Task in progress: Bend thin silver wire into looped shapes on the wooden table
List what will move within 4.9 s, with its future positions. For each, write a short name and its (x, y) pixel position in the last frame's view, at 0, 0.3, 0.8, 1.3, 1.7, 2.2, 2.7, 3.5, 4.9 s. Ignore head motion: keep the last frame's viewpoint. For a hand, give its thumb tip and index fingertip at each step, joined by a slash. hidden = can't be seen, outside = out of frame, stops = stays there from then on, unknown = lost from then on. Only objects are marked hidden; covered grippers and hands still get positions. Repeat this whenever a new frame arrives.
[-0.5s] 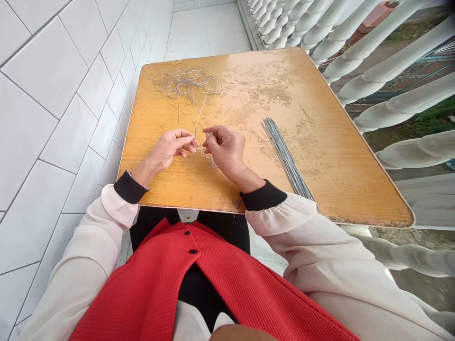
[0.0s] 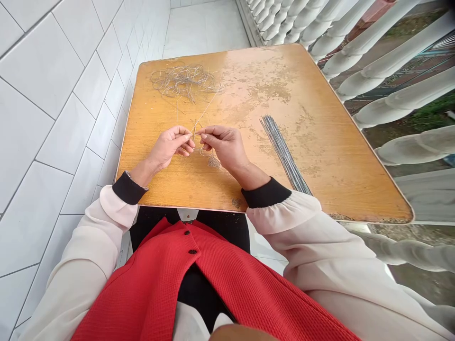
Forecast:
left hand: (191, 135)/(189, 137) (194, 136)/(191, 139) (193, 142)/(192, 146) (187, 138)/(187, 141) (187, 140)/(188, 143) (187, 140)/(189, 144) (188, 144)/(192, 144) (187, 140)/(183, 150) (187, 139)/(188, 145)
right hand: (198, 137)/(195, 136) (197, 139)/(193, 140) (197, 138)/(194, 140) (205, 122)/(200, 136) (200, 137)/(194, 141) (199, 137)/(194, 139) stops

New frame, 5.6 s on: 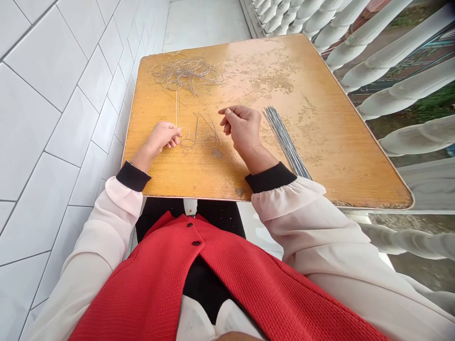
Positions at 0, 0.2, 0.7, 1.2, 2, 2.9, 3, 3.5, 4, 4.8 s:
thin silver looped wire: (178, 128) (175, 128) (170, 124) (173, 137) (172, 133) (173, 122) (173, 122) hidden hidden hidden
thin silver looped wire: (195, 135) (195, 135) (195, 135) (191, 146) (195, 147) (200, 128) (197, 129) (170, 146) (170, 146) (174, 145)
left hand: (181, 129)/(179, 137) (178, 132)/(175, 137) (168, 124)/(164, 128) (172, 142)/(171, 145) (171, 157)/(173, 158) (203, 130)/(199, 141) (201, 135)/(196, 142) (157, 146)/(156, 147) (158, 151)/(156, 149) (172, 145)/(174, 145)
right hand: (222, 108)/(217, 117) (222, 110)/(218, 117) (202, 134)/(199, 133) (197, 154)/(196, 159) (202, 144)/(197, 147) (196, 127)/(203, 131) (194, 131)/(201, 133) (196, 155)/(196, 158) (204, 143)/(201, 149) (199, 149)/(201, 150)

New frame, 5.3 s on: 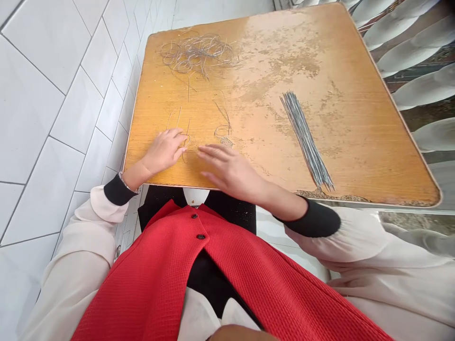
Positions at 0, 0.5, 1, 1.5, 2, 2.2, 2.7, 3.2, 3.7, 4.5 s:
thin silver looped wire: (187, 142) (187, 127) (187, 128) (187, 128) (192, 128) (194, 128) (202, 119) stops
left hand: (183, 148)/(186, 141) (182, 155)/(187, 141) (177, 149)/(182, 143) (184, 149)/(189, 139) (191, 138)/(198, 127) (190, 139)/(200, 127) (194, 141)/(203, 126) (197, 150)/(202, 135) stops
right hand: (202, 170)/(194, 156) (196, 156)/(192, 137) (234, 129)/(229, 136) (216, 132)/(215, 133) (216, 152)/(210, 147) (209, 147)/(204, 151) (226, 128)/(222, 128) (226, 134)/(220, 141) (223, 126)/(220, 131) (230, 128)/(227, 130)

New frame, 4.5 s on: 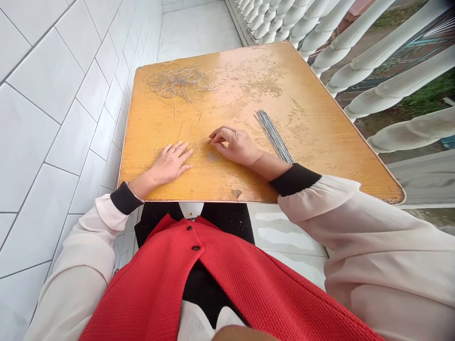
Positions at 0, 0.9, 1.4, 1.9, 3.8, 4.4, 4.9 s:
thin silver looped wire: (188, 135) (175, 125) (177, 130) stops
thin silver looped wire: (205, 141) (189, 124) (198, 124) stops
long thin silver wire: hidden hidden hidden hidden (182, 84) (178, 106) (165, 139)
left hand: (189, 166)/(191, 152) (184, 154)/(182, 139) (170, 149)/(171, 136) (168, 149)/(164, 136) (174, 77)/(179, 76) (178, 104)/(176, 118) (161, 144)/(161, 148)
right hand: (216, 143)/(214, 145) (186, 154)/(184, 136) (199, 148)/(193, 135) (188, 158)/(186, 142) (198, 94)/(200, 84) (192, 128)/(180, 133) (182, 147)/(178, 147)

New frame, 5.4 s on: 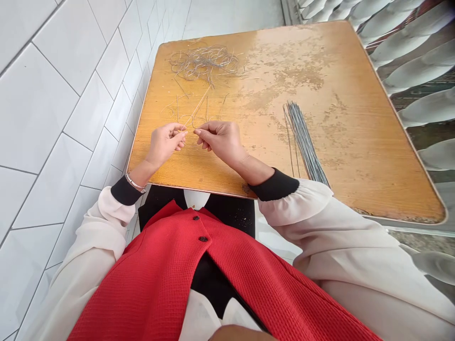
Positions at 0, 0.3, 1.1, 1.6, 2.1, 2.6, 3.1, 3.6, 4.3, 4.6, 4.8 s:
left hand: (186, 133)/(187, 130) (188, 137)/(193, 132) (189, 121)/(186, 126) (190, 123)/(188, 128) (192, 124)/(187, 129) (192, 126)/(188, 131) (196, 124)/(193, 131) (196, 132)/(192, 139) (195, 131)/(192, 135) (195, 124)/(192, 131) (188, 122)/(188, 131)
right hand: (189, 130)/(197, 140) (194, 126)/(197, 134) (200, 120)/(201, 128) (196, 130)/(199, 133) (192, 132)/(200, 140) (193, 131)/(196, 135) (197, 129)/(198, 136) (194, 130)/(200, 137) (193, 133)/(200, 138) (197, 125)/(201, 133) (196, 126)/(200, 133)

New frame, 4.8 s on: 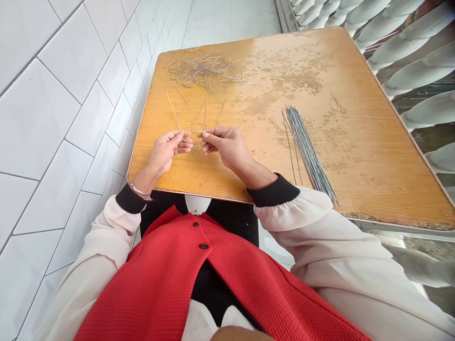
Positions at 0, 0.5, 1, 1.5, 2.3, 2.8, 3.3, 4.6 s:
long thin silver wire: (185, 133) (188, 130) (194, 134) (202, 133) (203, 135) (203, 137) (189, 136) (188, 138)
left hand: (187, 128)/(188, 136) (187, 131)/(192, 134) (194, 136)/(194, 143) (199, 151)/(199, 151) (198, 149)/(199, 150) (200, 148)/(201, 151) (189, 138)/(190, 143) (190, 140)/(189, 146)

